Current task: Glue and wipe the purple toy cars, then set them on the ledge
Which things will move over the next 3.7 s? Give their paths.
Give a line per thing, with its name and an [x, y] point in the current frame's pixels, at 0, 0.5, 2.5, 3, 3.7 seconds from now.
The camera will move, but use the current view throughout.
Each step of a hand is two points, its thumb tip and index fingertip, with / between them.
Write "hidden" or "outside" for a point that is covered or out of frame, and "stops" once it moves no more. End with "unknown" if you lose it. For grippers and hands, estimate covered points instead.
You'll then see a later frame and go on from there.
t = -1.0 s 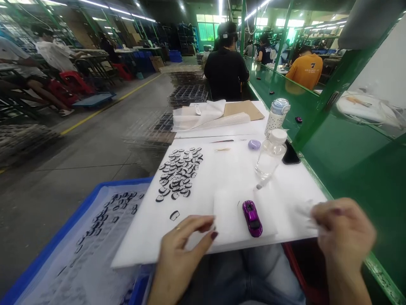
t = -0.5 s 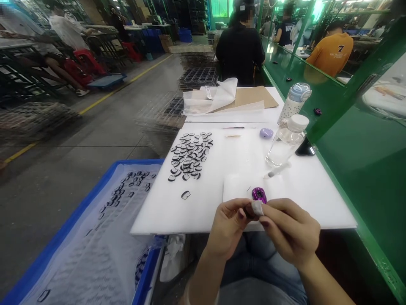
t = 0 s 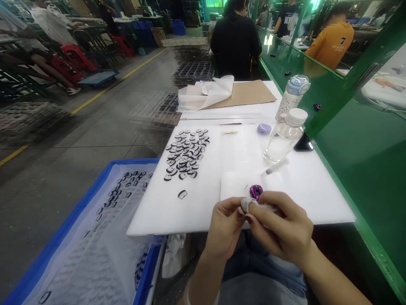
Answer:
white wiping cloth: [248, 204] [253, 211] [281, 208] [281, 209] [295, 203]
right hand: [260, 214]/[253, 210] [260, 221]/[254, 221] [275, 205]/[272, 207] [275, 206]/[272, 208] [288, 197]/[290, 195]

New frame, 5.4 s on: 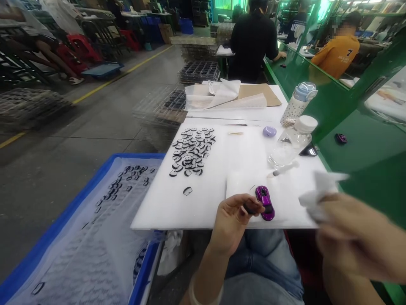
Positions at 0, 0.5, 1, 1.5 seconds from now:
white wiping cloth: hidden [270, 208] [288, 206] [284, 209]
small black toy car part: [252, 207] [257, 208] [265, 207] [266, 206]
left hand: [251, 209]/[254, 201] [258, 209]/[257, 201] [261, 211]/[264, 203] [266, 207]/[267, 198]

